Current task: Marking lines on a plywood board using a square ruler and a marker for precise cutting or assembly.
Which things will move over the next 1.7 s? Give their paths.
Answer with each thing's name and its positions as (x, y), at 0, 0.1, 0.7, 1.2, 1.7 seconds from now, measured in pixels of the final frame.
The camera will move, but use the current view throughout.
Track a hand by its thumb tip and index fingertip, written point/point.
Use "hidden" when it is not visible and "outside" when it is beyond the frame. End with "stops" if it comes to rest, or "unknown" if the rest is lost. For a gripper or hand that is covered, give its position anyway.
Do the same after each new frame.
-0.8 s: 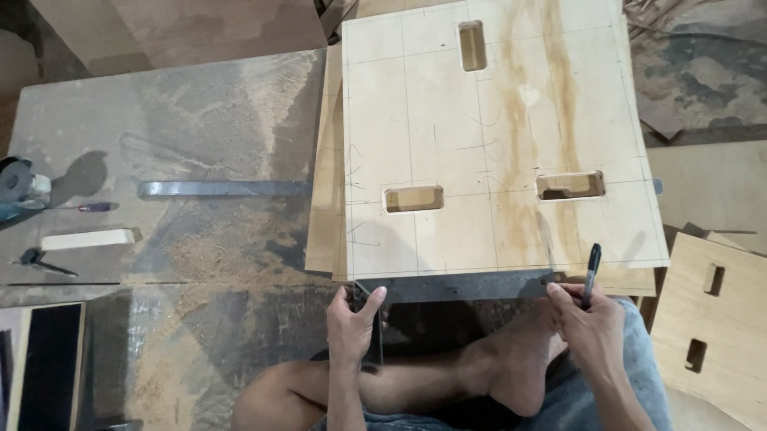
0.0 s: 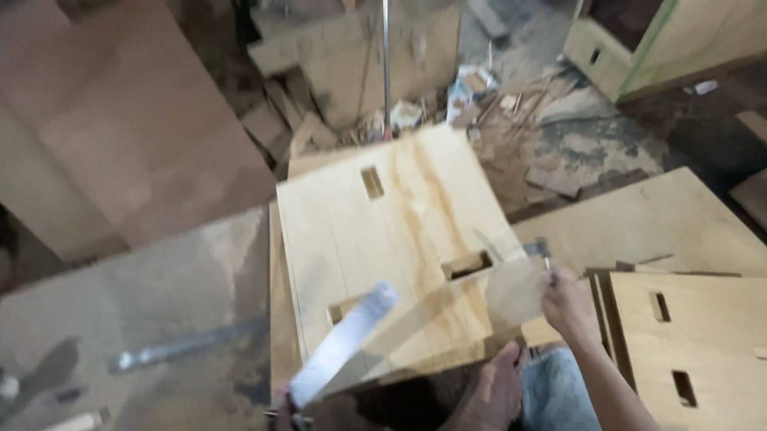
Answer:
pale plywood board with three slots: (401, 254) (402, 255) (399, 242) (657, 292) outside
metal square ruler: (336, 351) (356, 340) (342, 336) (547, 326) outside
black marker: (546, 263) (532, 250) (538, 225) outside outside
left hand: (516, 347)/(527, 324) (510, 343)/(508, 324) (473, 350)/(476, 339) (465, 281)/(465, 268) (697, 237)/(674, 227)
right hand: (547, 276)/(547, 268) (530, 273)/(529, 266) (537, 225)/(533, 253) outside outside

